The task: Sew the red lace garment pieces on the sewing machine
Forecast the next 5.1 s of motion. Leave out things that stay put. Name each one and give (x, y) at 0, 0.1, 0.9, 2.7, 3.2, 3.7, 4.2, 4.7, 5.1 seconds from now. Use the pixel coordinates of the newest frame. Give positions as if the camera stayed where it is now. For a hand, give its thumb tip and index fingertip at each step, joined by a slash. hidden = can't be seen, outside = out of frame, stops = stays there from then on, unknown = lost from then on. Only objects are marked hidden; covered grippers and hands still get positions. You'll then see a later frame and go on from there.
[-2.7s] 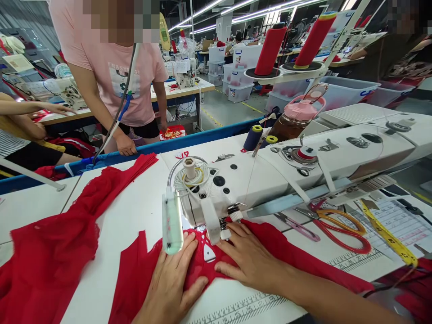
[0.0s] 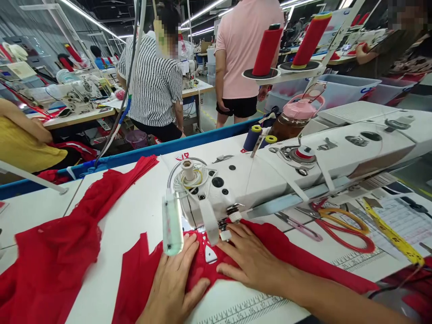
red lace bra piece: (206, 268) (205, 269) (214, 267) outside outside (146, 319) (141, 315) (145, 308) (145, 310)
pink thread snips: (300, 227) (300, 227) (300, 227) (300, 227) (301, 229) (274, 241) (242, 255) (206, 270) (192, 287)
left hand: (200, 276)/(197, 242) (200, 276)/(197, 242) (201, 278)/(191, 239) outside unknown
right hand: (216, 268)/(212, 245) (216, 269)/(212, 246) (231, 236)/(226, 220) outside/(172, 310) (263, 227)/(254, 223) (285, 232)/(264, 222) (176, 297)/(181, 300) (209, 286)/(189, 266) (183, 306)/(195, 309)

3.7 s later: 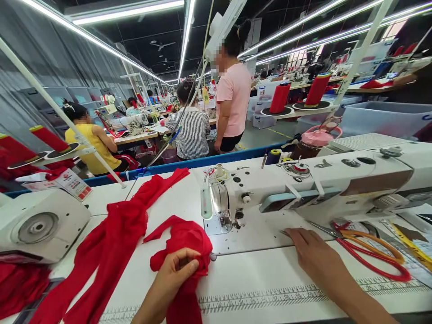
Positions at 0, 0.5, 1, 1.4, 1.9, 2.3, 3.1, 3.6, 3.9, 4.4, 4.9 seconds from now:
red lace bra piece: (186, 263) (181, 262) (184, 259) (185, 258) (185, 258) (185, 258) (186, 258) (186, 258) (186, 258) (187, 257) (188, 250)
pink thread snips: (289, 246) (258, 250) (226, 253) (215, 261) (214, 260) (214, 259) (215, 261) (215, 266) (215, 268) (218, 268) (225, 266)
left hand: (202, 258)/(203, 259) (204, 269)/(203, 272) (202, 255)/(202, 259) (204, 256)/(204, 266) (205, 257)/(204, 265) (208, 256)/(207, 267) (207, 261)/(205, 275) (207, 266)/(204, 278) (208, 269)/(207, 282) (208, 271)/(208, 282) (208, 266)/(212, 269)
right hand: (301, 242)/(281, 231) (204, 260)/(207, 264) (229, 257)/(214, 243) (210, 262)/(217, 273) (210, 261)/(219, 273) (210, 258)/(219, 273) (211, 260)/(221, 274) (211, 265)/(220, 275) (213, 265)/(221, 280) (216, 270)/(225, 281) (214, 265)/(221, 271)

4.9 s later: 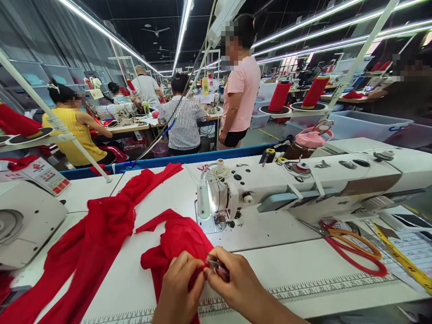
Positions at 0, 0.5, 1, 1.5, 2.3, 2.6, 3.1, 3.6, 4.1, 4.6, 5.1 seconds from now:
pink thread snips: (219, 267) (217, 272) (219, 258) (218, 260) (216, 268) (212, 263) (248, 235) (242, 257) (215, 262) (212, 264) (220, 266)
left hand: (201, 268)/(206, 272) (198, 267)/(205, 266) (204, 271)/(201, 273) (203, 264)/(200, 275) (197, 262)/(198, 270) (199, 268)/(202, 270) (195, 256)/(191, 268) (194, 256)/(192, 261) (194, 258)/(193, 265) (199, 260)/(198, 268) (201, 263)/(202, 273)
right hand: (208, 268)/(216, 274) (205, 272)/(213, 281) (216, 263)/(217, 269) (207, 269)/(206, 269) (214, 270)/(216, 280) (209, 265)/(214, 280) (245, 233)/(250, 239) (233, 253)/(228, 248) (206, 262)/(211, 268) (203, 265)/(208, 270) (205, 266)/(210, 272)

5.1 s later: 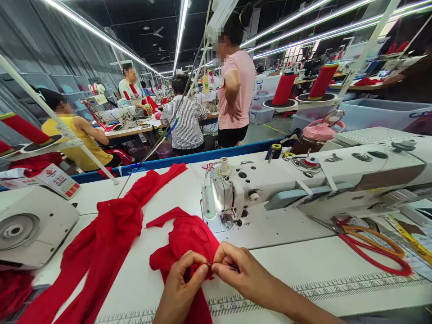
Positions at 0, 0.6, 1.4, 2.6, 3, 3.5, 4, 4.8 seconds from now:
red lace bra piece: (186, 254) (185, 254) (178, 265) (174, 268) (142, 252) (208, 262) (202, 259) (202, 258)
pink thread snips: (228, 265) (257, 228) (274, 230) stops
left hand: (209, 263)/(210, 272) (196, 255)/(195, 254) (190, 266)/(184, 243) (159, 272)/(164, 265) (157, 202)/(160, 202) (218, 229)/(219, 227) (211, 254)/(219, 243) (212, 251)/(219, 244)
right hand: (213, 266)/(219, 271) (254, 232)/(248, 229) (194, 260)/(197, 267) (187, 274)/(189, 271) (162, 273)/(177, 266) (245, 247)/(230, 245) (243, 245)/(227, 246) (243, 246)/(225, 244)

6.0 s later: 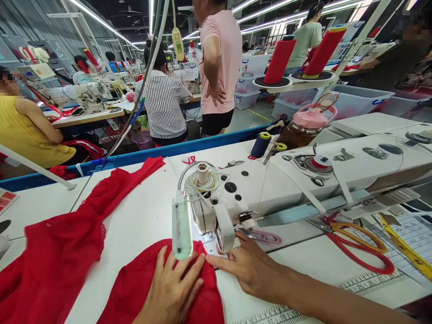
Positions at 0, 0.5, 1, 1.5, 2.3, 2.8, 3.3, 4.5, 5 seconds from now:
red lace bra piece: (179, 283) (178, 282) (178, 282) (171, 276) (170, 266) (168, 270) (165, 271) (150, 308) outside
left hand: (196, 273)/(204, 254) (189, 275)/(198, 261) (197, 274)/(205, 254) (193, 261)/(203, 244) (192, 248)/(199, 244) (185, 244)/(186, 245) (185, 243)/(193, 236) (147, 248)/(147, 249) outside
right hand: (234, 259)/(207, 255) (229, 255)/(207, 256) (229, 254)/(206, 253) (236, 258)/(209, 251) (230, 251)/(222, 253) (231, 251)/(222, 252) (232, 247)/(222, 248) outside outside

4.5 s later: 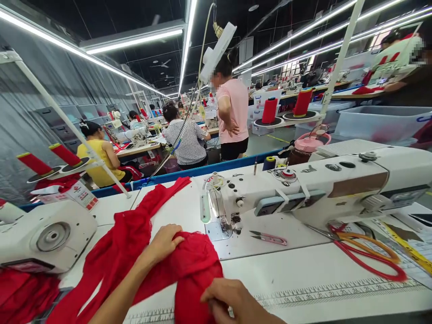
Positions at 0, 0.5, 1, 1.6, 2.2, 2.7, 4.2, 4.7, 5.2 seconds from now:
red lace bra piece: (186, 267) (219, 304) (269, 323) (227, 266) stops
left hand: (182, 234)/(181, 236) (211, 288)/(212, 267) (196, 303)/(196, 299) (189, 246)/(191, 238) (221, 277)/(221, 251) (215, 271)/(225, 261) (222, 274)/(224, 255) (222, 274)/(222, 252) (222, 274)/(225, 255)
right hand: (217, 308)/(203, 309) (225, 300)/(222, 306) (325, 323)/outside (244, 271)/(233, 257) (236, 276)/(226, 248) (236, 272)/(227, 263) (236, 274)/(227, 264) (239, 279)/(226, 249) (239, 279)/(227, 251)

